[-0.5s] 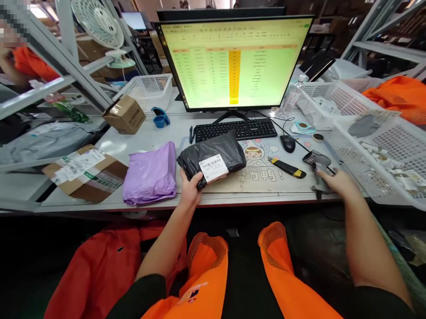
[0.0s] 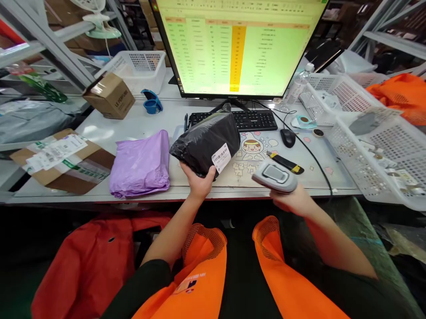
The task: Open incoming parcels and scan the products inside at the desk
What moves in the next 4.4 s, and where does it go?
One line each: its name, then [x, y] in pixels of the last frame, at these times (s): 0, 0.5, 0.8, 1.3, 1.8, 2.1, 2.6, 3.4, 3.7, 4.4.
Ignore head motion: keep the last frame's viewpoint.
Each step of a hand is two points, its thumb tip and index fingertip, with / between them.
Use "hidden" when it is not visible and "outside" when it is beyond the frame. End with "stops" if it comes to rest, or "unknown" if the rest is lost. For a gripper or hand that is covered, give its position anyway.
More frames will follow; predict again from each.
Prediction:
black plastic mailer bag: [205, 144] [185, 161] [186, 161] [191, 162] [217, 164] [217, 162] [220, 162] [218, 168] [219, 167] [215, 170]
black and yellow utility knife: [286, 163] [286, 163] [279, 160] [281, 160] [282, 161] [271, 172] [241, 185] [230, 178] [246, 157] [278, 155]
left hand: [213, 166]/[179, 155] [194, 181]/[167, 174] [193, 181]/[164, 175] [196, 182]/[158, 178] [194, 189]/[206, 178] [209, 188]/[209, 187] [209, 188]/[207, 191] [201, 175]/[196, 187] [201, 179]/[195, 192] [207, 168]/[206, 172]

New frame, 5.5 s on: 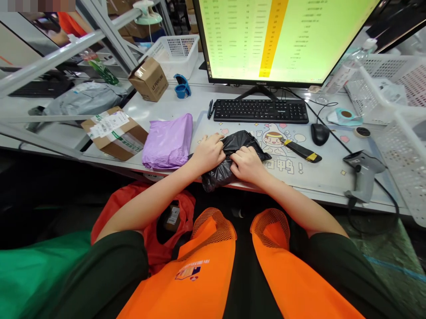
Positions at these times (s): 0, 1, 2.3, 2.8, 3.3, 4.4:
black plastic mailer bag: [229, 157] [230, 159] [245, 164] [245, 150] [233, 152] [234, 180]
white wrapped beauty product box: hidden hidden [245, 174] [243, 160] [234, 173] [244, 160]
left hand: [221, 150]/[223, 150] [226, 160]/[232, 161] [209, 174]/[200, 170] [227, 168]/[222, 167] [214, 186]/[208, 189] [241, 165]/[241, 154]
right hand: [232, 163]/[233, 163] [231, 163]/[234, 164] [271, 189]/[283, 192] [250, 173]/[252, 171] [244, 187]/[257, 193] [250, 176]/[250, 163]

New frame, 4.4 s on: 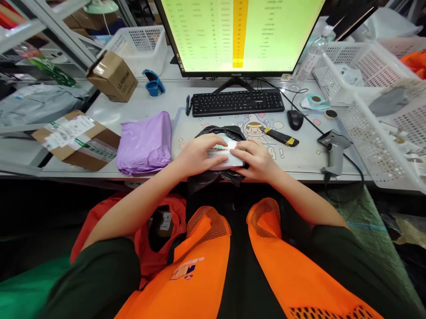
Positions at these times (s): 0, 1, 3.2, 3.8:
black plastic mailer bag: [218, 174] [236, 145] [221, 155] [220, 155]
grey handheld barcode scanner: [335, 150] [335, 150] hidden [318, 140]
white wrapped beauty product box: [225, 152] [254, 123] [242, 128] [248, 144]
left hand: [223, 157]/[221, 147] [233, 128]/[231, 120] [225, 133]/[219, 122] [225, 143]/[226, 130]
right hand: [234, 167]/[231, 154] [277, 128]/[276, 131] unknown

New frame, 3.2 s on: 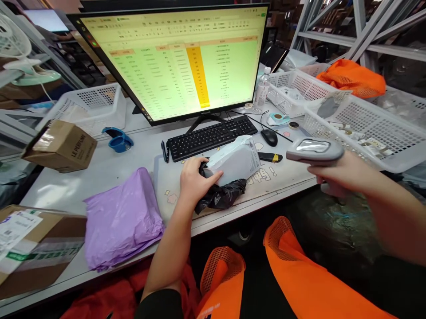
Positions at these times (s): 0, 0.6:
black and yellow utility knife: [269, 158] [260, 155]
white wrapped beauty product box: [233, 161] [247, 177]
left hand: [218, 171]/[208, 162] [223, 183]/[220, 170]

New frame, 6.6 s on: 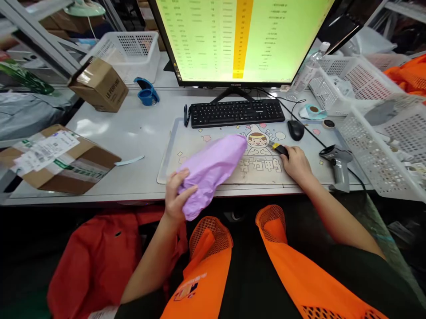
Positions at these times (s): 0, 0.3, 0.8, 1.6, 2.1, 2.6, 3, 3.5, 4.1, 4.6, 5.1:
purple plastic mailer bag: [211, 169] [223, 167] [224, 166] [213, 173] [203, 174] [212, 182] [225, 189] [241, 155] [240, 165] [233, 172] [218, 156]
black and yellow utility knife: [280, 150] [285, 165] [250, 182] [287, 155] stops
white flat wrapped product box: hidden hidden hidden hidden [200, 168] [213, 168] [233, 185] [253, 178] [253, 180] [238, 179] [235, 175]
left hand: [199, 193]/[206, 188] [227, 203]/[225, 183] [226, 183]/[225, 186] [232, 160]/[225, 168] [175, 137]/[166, 146] unknown
right hand: [283, 155]/[285, 146] [287, 171]/[281, 159] [256, 188]/[248, 177] [242, 175]/[237, 164] [235, 201]/[239, 204] [220, 174]/[223, 159] [233, 186]/[240, 178] [256, 170]/[267, 151] [260, 163]/[262, 147] [301, 164]/[296, 162] unknown

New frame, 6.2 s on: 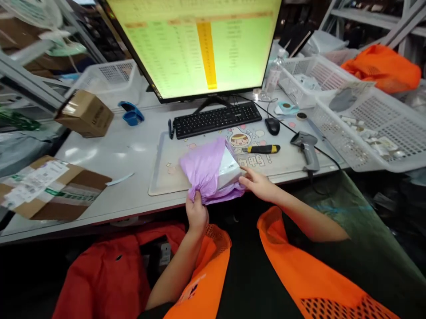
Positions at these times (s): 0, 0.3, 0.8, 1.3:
purple plastic mailer bag: [208, 170] [206, 171] [173, 174] [221, 252]
white flat wrapped product box: [229, 168] [237, 168] [241, 194] [236, 164]
left hand: [196, 192]/[199, 188] [218, 208]/[219, 212] [131, 193]/[139, 194] [190, 229]/[188, 229]
right hand: [240, 179]/[239, 174] [232, 166]/[233, 169] [261, 186]/[255, 178] [257, 164]/[258, 161]

